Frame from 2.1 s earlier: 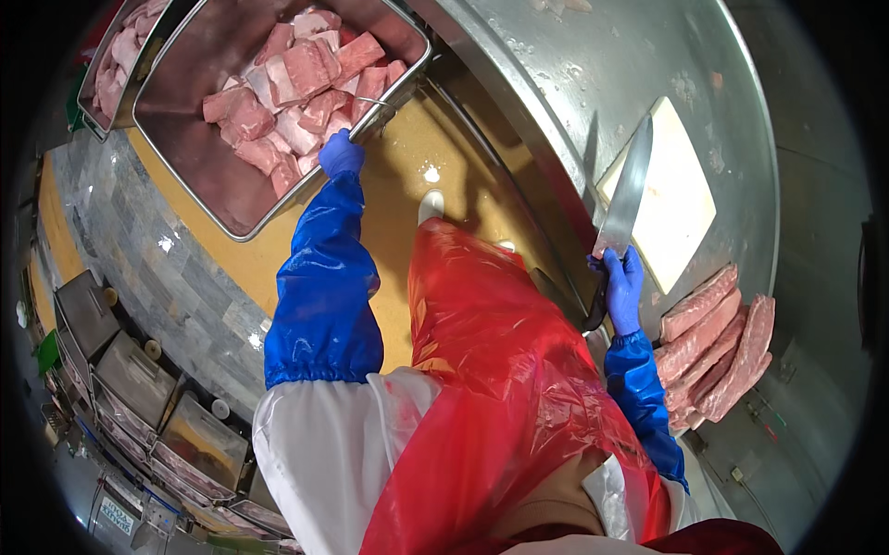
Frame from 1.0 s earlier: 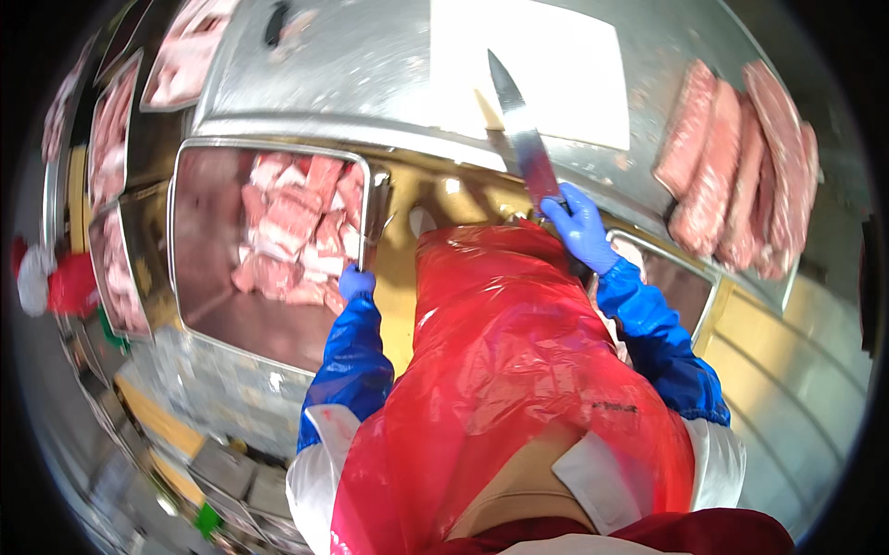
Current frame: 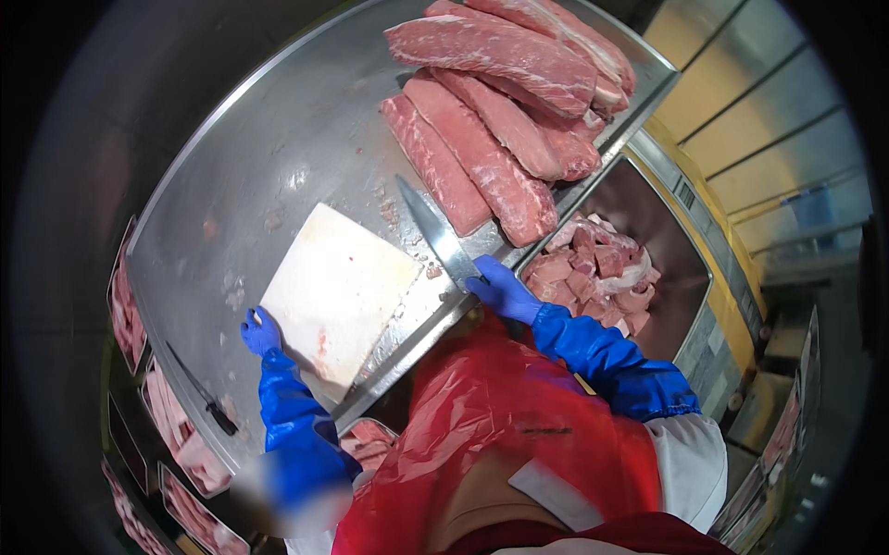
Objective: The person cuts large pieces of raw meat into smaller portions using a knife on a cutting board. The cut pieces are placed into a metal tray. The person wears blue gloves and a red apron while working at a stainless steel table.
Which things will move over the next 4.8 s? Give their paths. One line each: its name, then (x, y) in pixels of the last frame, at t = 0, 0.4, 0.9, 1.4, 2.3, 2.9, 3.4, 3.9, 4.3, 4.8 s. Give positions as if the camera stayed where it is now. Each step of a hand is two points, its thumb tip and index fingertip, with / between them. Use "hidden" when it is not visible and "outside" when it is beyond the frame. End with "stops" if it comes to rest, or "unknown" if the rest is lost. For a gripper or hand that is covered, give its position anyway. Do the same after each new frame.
large black-handled knife: (444, 247) (420, 233) (525, 187) (434, 190) (318, 264) (381, 233) (336, 283) (326, 263) (341, 268) (336, 258)
white cutting board: (336, 294) (374, 286) (350, 272) stops
long raw pork loin: (481, 157) (481, 157) (472, 149) (441, 143) (328, 309) (324, 304) (322, 294) (326, 284) (326, 287) (323, 276)
left hand: (260, 307)/(248, 310) (304, 274)/(289, 268) (503, 216)/(509, 210) (409, 198)/(421, 201) (394, 351)/(362, 331) (349, 362)/(294, 348) (346, 326)/(293, 305) (346, 327)/(296, 303) (350, 313)/(298, 284) (347, 303)/(296, 278)
right hand: (468, 282)/(468, 273) (440, 265)/(436, 246) (539, 218)/(530, 203) (448, 223)/(441, 213) (328, 274)/(317, 272) (403, 259)/(411, 256) (378, 293)/(376, 287) (372, 281)/(369, 271) (388, 286)/(387, 277) (372, 270)/(372, 266)

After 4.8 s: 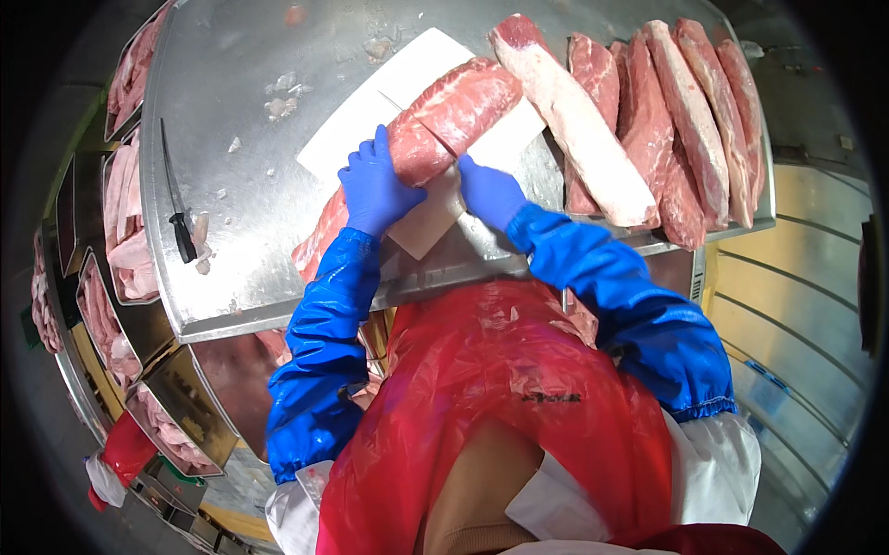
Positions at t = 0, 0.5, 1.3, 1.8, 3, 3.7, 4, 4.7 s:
large black-handled knife: (433, 136) (538, 160) (337, 200) (482, 74) (409, 144) (563, 195) (496, 118) (597, 90)
white cutting board: (420, 142) (420, 142) (420, 142) (410, 156) (452, 189) stops
long raw pork loin: (410, 146) (320, 174) (320, 174) (328, 158) (428, 113) (440, 104) (455, 136) hidden
cut pork loin portion: hidden (465, 107) (301, 379) hidden hidden hidden hidden hidden
left hand: (419, 191)/(379, 130) (457, 97)/(432, 74) (285, 399)/(272, 403) (322, 190)/(300, 154) (393, 182)/(357, 150) (444, 70)/(425, 63) (456, 139)/(430, 106) (343, 286)/(347, 274)
right hand: (466, 175)/(465, 170) (543, 208)/(543, 209) (373, 222)/(362, 205) (481, 85)/(478, 81) (442, 174)/(441, 168) (548, 225)/(545, 224) (493, 130)/(482, 121) (595, 107)/(594, 107)

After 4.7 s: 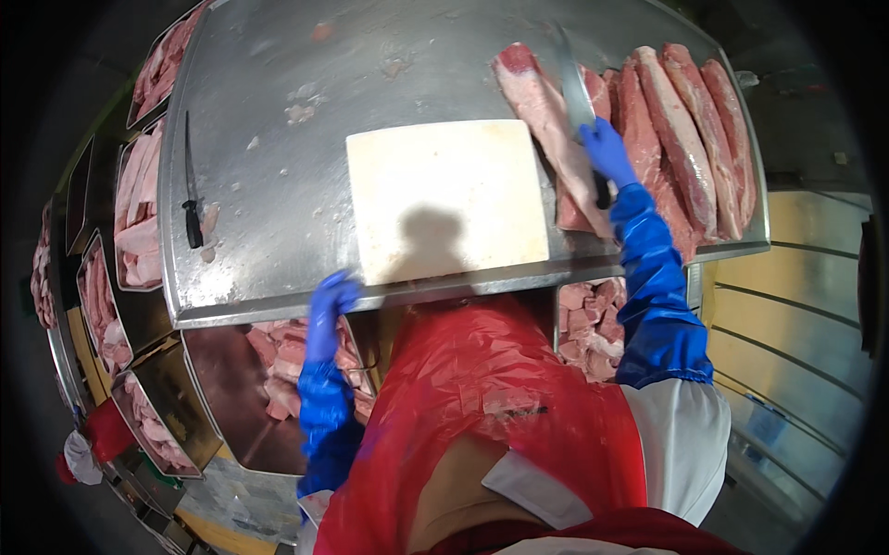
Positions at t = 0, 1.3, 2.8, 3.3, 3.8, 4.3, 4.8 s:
large black-handled knife: (582, 111) (562, 179) (506, 258) (508, 178) (470, 163) (531, 163) (460, 200)
white cutting board: (446, 198) (446, 198) (446, 198) (446, 198) (452, 187) (449, 184) (465, 183)
long fat-backed pork loin: (553, 136) (442, 176) (360, 155) (364, 169) (364, 169) (383, 143) (460, 155)
cut pork loin portion: hidden hidden (498, 153) (473, 205) (282, 390) hidden hidden
left hand: (337, 289)/(342, 279) (408, 213)/(379, 174) (418, 125)/(388, 97) (473, 217)/(446, 183) (349, 306)/(318, 284) (392, 139)/(383, 103) (407, 243)/(368, 206)
right hand: (580, 126)/(580, 127) (558, 195)/(561, 198) (534, 291)/(537, 282) (509, 198)/(502, 189) (470, 184)/(471, 187) (536, 178)/(537, 178) (495, 233)/(498, 229)

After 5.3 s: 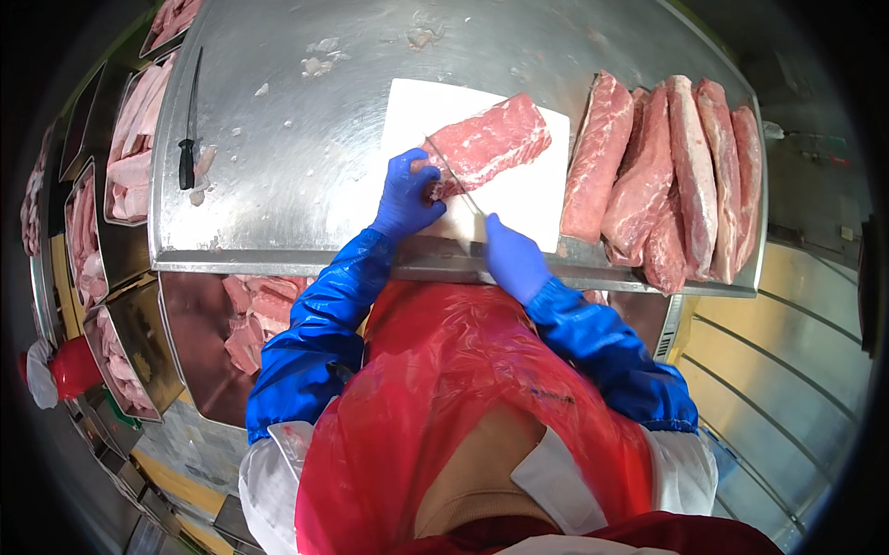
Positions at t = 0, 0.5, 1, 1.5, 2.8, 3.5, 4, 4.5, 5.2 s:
large black-handled knife: (461, 187) (462, 190) (510, 234) (322, 215) (618, 153) (487, 140) (500, 134) (588, 153) (284, 253)
long fat-backed pork loin: (483, 146) (502, 137) (485, 128) (316, 253) hidden hidden hidden hidden hidden
long raw pork loin: (597, 155) (597, 155) (597, 155) (597, 155) (584, 124) (471, 142) (480, 125) (530, 130) (253, 329)
left hand: (439, 200)/(438, 176) (428, 143)/(428, 122) (472, 101)/(469, 91) (294, 277)/(306, 272) (587, 124)/(598, 120) (436, 172)/(433, 114) (464, 138)/(452, 94) (535, 99)/(537, 107) (238, 344)/(230, 339)
right hand: (488, 239)/(489, 227) (474, 228)/(477, 215) (511, 267)/(509, 266) (330, 235)/(331, 226) (611, 158)/(606, 146) (494, 197)/(500, 189) (506, 183)/(508, 178) (581, 164)/(577, 157) (314, 267)/(303, 259)

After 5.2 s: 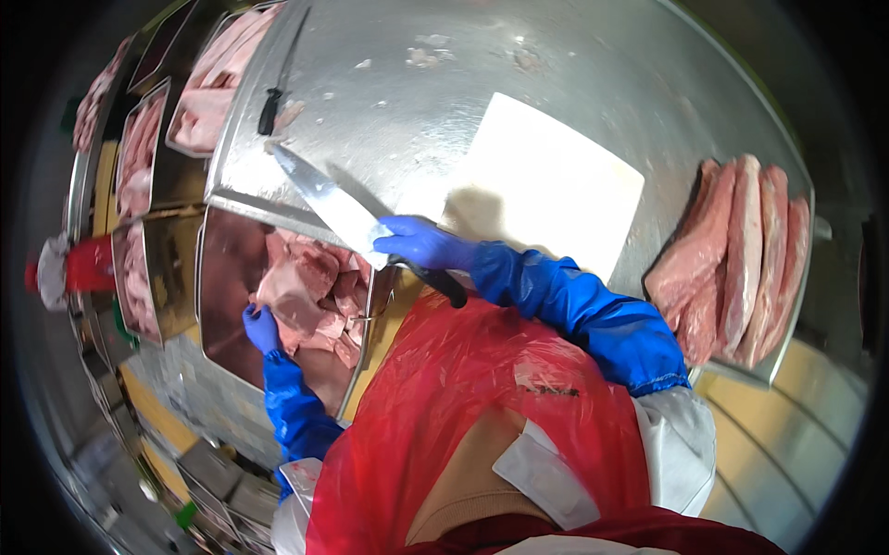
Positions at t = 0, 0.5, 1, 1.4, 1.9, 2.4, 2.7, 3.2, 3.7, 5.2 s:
large black-handled knife: (354, 225) (755, 297) (740, 289) (697, 238) (603, 222) (538, 215) (535, 154) (612, 295) (514, 175) (571, 237)
long raw pork loin: (690, 253) (690, 253) (702, 253) (674, 222) (523, 187) (527, 185) (481, 180) (452, 147) stops
cut pork loin portion: hidden hidden hidden hidden hidden hidden (590, 182) (586, 179) (479, 248) hidden
left hand: (275, 298)/(269, 291) (633, 282)/(644, 276) (683, 242)/(680, 243) (660, 209)/(658, 205) (466, 167)/(465, 151) (488, 214)/(497, 158) (491, 212)/(496, 162) (589, 171)/(585, 139) (467, 264)/(470, 235) (461, 229)/(444, 166)
right hand: (380, 245)/(369, 235) (737, 300)/(738, 300) (722, 302)/(727, 293) (680, 254)/(679, 239) (587, 248)/(584, 245) (536, 271)/(543, 255) (532, 213)/(523, 211) (592, 323)/(595, 322) (515, 219)/(510, 210) (573, 279)/(576, 276)

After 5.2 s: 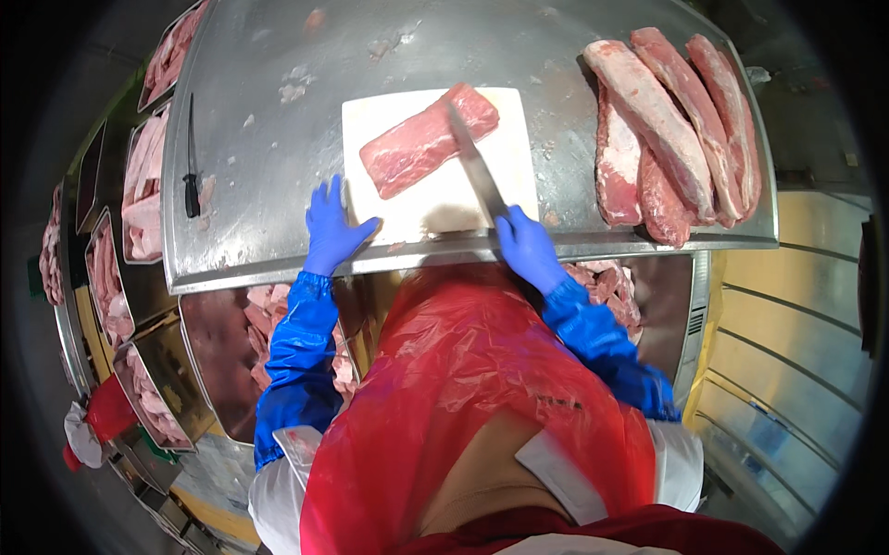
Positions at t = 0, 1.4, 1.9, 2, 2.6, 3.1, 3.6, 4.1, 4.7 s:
large black-handled knife: (481, 178) (646, 205) (716, 196) (713, 197) (638, 200) (554, 180) (457, 136) (451, 119) (564, 228)
long raw pork loin: (428, 140) (602, 271) (629, 282) (629, 282) hidden hidden hidden hidden hidden
long fat-backed pork loin: (656, 122) (656, 122) (657, 128) (661, 134) (579, 115) (421, 130) (420, 152) (416, 149) (347, 137)
left hand: (378, 219)/(339, 172) (579, 273)/(587, 259) (653, 131)/(650, 139) (653, 128)/(650, 138) (581, 121)/(570, 122) (418, 183)/(430, 153) (390, 185)/(374, 129) (424, 180)/(416, 120) (493, 103)/(484, 83)
right hand: (501, 215)/(505, 212) (637, 237)/(638, 222) (707, 211)/(711, 202) (701, 207)/(705, 198) (619, 224)/(616, 218) (547, 199)/(542, 187) (467, 182)/(472, 175) (461, 174)/(460, 166) (556, 259)/(555, 251)

